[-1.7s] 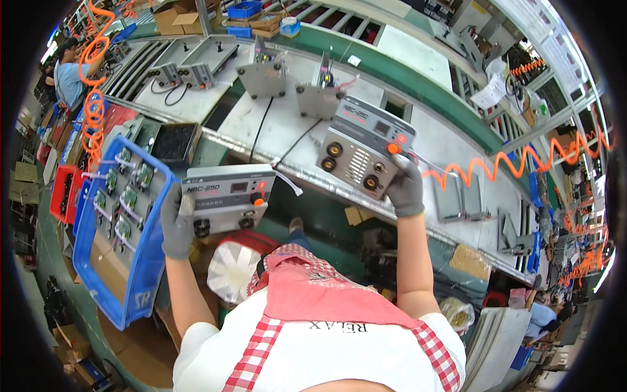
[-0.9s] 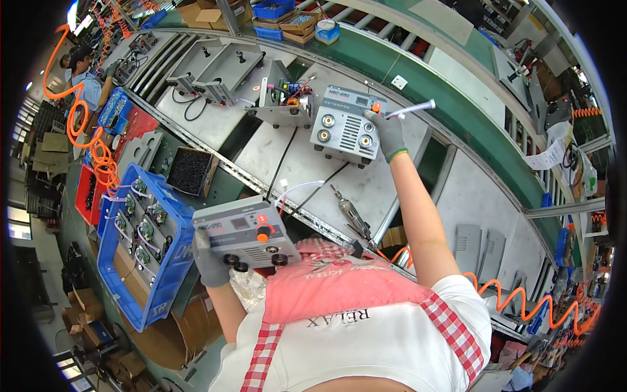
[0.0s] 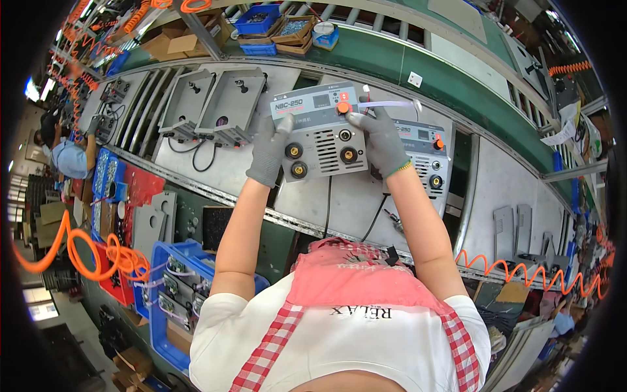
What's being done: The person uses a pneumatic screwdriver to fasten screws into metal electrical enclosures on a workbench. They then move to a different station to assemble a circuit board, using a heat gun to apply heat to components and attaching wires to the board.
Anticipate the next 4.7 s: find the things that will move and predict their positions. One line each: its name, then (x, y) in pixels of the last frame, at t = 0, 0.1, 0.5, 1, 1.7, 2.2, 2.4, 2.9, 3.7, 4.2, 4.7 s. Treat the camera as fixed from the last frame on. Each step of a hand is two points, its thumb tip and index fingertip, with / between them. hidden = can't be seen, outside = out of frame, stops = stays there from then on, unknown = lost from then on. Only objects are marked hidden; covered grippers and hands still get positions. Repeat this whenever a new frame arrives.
silver pneumatic screwdriver: (397, 221) (397, 221) (397, 221) (397, 221) (397, 221) (397, 221) (397, 221) (440, 227) (442, 243) (431, 231) (448, 217)
left hand: (288, 117)/(288, 114) (299, 127)/(290, 120) (302, 130)/(303, 126) (251, 173)/(246, 174) (234, 221)/(227, 219) (203, 226)/(207, 228) (205, 217)/(211, 220) (212, 224)/(213, 222) (212, 224)/(215, 219) (237, 203)/(244, 200) (319, 199)/(325, 206)
right hand: (353, 113)/(358, 102) (344, 112)/(352, 101) (341, 108)/(355, 96) (393, 210)/(387, 186) (435, 292)/(434, 292) (433, 253)/(438, 251) (444, 250)/(439, 252) (455, 216)/(460, 216) (462, 235)/(466, 232) (423, 227)/(432, 222) (439, 216)/(448, 206)

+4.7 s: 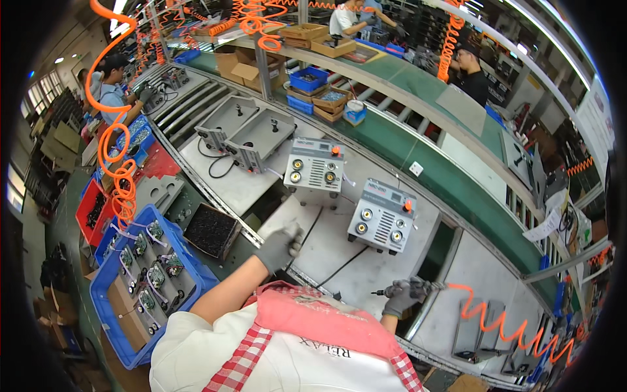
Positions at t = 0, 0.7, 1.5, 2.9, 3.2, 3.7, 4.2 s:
silver pneumatic screwdriver: (409, 289) (380, 233) (335, 160) (336, 152) (338, 150) (329, 137) (387, 199)
left hand: (296, 224)/(299, 233) (332, 208)/(340, 217) (301, 173)/(307, 179) (307, 172)/(311, 170) (309, 172)/(313, 172) (291, 162)/(301, 162) (348, 192)/(356, 206)
right hand: (401, 283)/(411, 278) (401, 237)/(416, 207) (330, 157)/(340, 136) (306, 141)/(314, 128) (304, 138)/(315, 125) (345, 148)/(365, 119) (385, 206)/(405, 180)

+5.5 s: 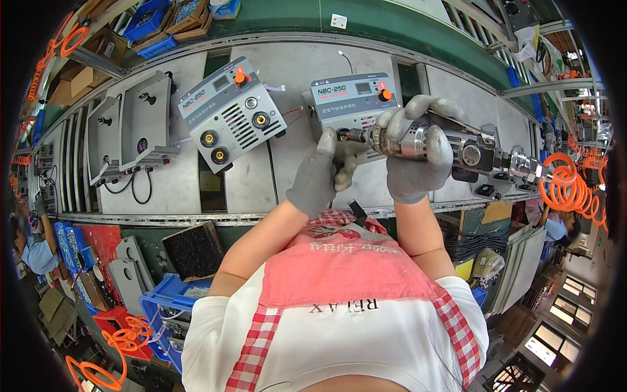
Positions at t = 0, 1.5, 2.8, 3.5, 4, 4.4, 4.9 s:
silver pneumatic screwdriver: (439, 148) (449, 169) (301, 227) (294, 237) (277, 218) (275, 217) (272, 213)
left hand: (335, 132)/(359, 153) (324, 136)/(324, 133) (230, 169)/(242, 169) (230, 176)/(238, 184) (195, 140)/(214, 127) (201, 136)/(222, 121) (201, 136)/(224, 121)
right hand: (436, 137)/(441, 100) (405, 149)/(425, 112) (302, 247)/(305, 236) (296, 239)/(291, 244) (272, 232)/(279, 225) (270, 233)/(275, 224) (268, 228)/(269, 219)

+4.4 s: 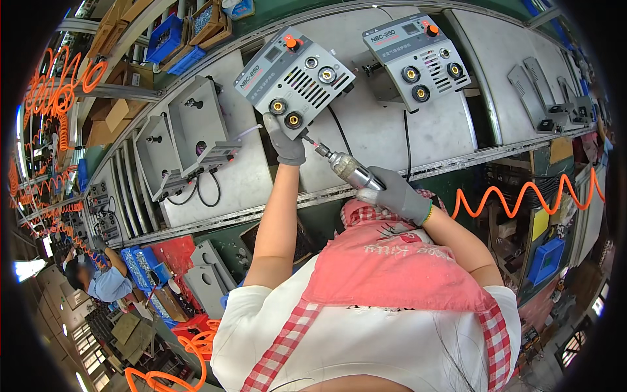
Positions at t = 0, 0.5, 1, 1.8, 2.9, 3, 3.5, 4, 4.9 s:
silver pneumatic screwdriver: (361, 177) (356, 174) (395, 178) (402, 156) (400, 138) (397, 136) (393, 135) (430, 165) (441, 184)
left hand: (263, 115)/(280, 98) (264, 113)/(282, 96) (308, 140)/(315, 137) (322, 113)/(332, 122) (343, 40)/(319, 49) (343, 45)/(319, 53) (339, 44)/(316, 50) (298, 42)/(302, 34) (385, 120)/(392, 122)
right hand: (360, 194)/(362, 186) (356, 189)/(354, 182) (398, 199)/(398, 186) (406, 176)/(408, 167) (403, 156)/(402, 150) (399, 153)/(399, 148) (394, 146)/(391, 147) (433, 184)/(427, 173) (441, 204)/(439, 193)

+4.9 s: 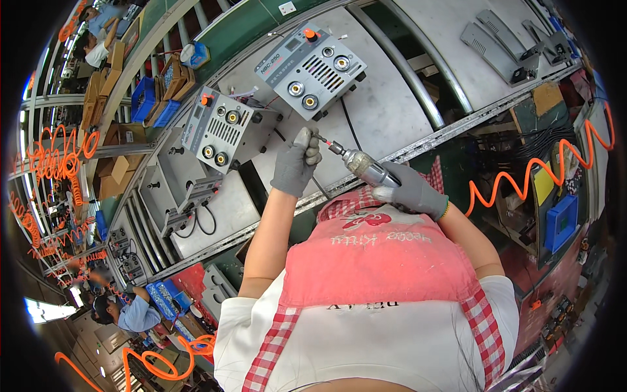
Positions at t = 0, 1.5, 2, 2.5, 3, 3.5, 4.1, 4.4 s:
silver pneumatic screwdriver: (375, 173) (366, 158) (380, 168) (370, 161) (374, 168) (373, 171) (374, 166) (374, 165)
left hand: (304, 130)/(316, 129) (279, 95)/(289, 80) (273, 103)/(280, 85) (281, 99)/(288, 85) (287, 101)/(296, 86) (290, 102)/(302, 88) (287, 101)/(298, 86) (287, 101)/(296, 87)
right hand: (375, 194)/(380, 183) (367, 176)/(368, 168) (381, 190)/(383, 174) (368, 182)/(374, 169) (382, 171)/(371, 178) (373, 183)/(374, 180) (369, 186)/(381, 170) (369, 188)/(377, 172)

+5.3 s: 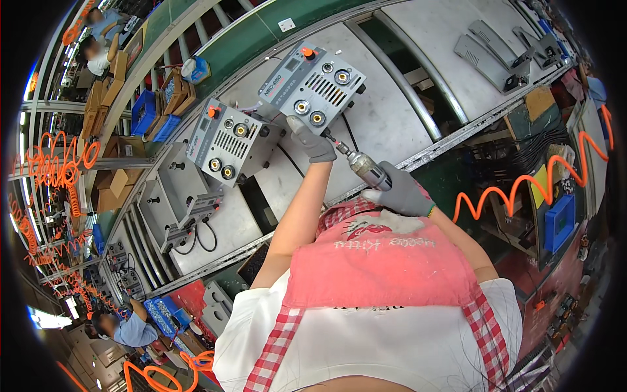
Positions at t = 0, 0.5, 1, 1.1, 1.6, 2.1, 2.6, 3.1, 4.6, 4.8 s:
silver pneumatic screwdriver: (371, 172) (370, 170) (389, 174) (393, 175) (403, 169) (414, 156) (421, 145) (414, 131) (490, 144) (477, 143)
left hand: (289, 117)/(298, 103) (286, 117)/(297, 101) (295, 133)/(291, 125) (309, 147)/(306, 141) (343, 136)/(348, 137) (353, 124)/(359, 129) (359, 116)/(366, 121) (362, 69)/(348, 88) (255, 171)/(251, 156) (287, 248)/(283, 240)
right hand: (368, 193)/(379, 178) (366, 188)/(374, 178) (388, 196)/(392, 179) (393, 197)/(395, 180) (407, 191)/(405, 171) (420, 175)/(415, 161) (431, 159)/(419, 156) (420, 148)/(418, 142) (486, 141)/(489, 141) (472, 138)/(473, 135)

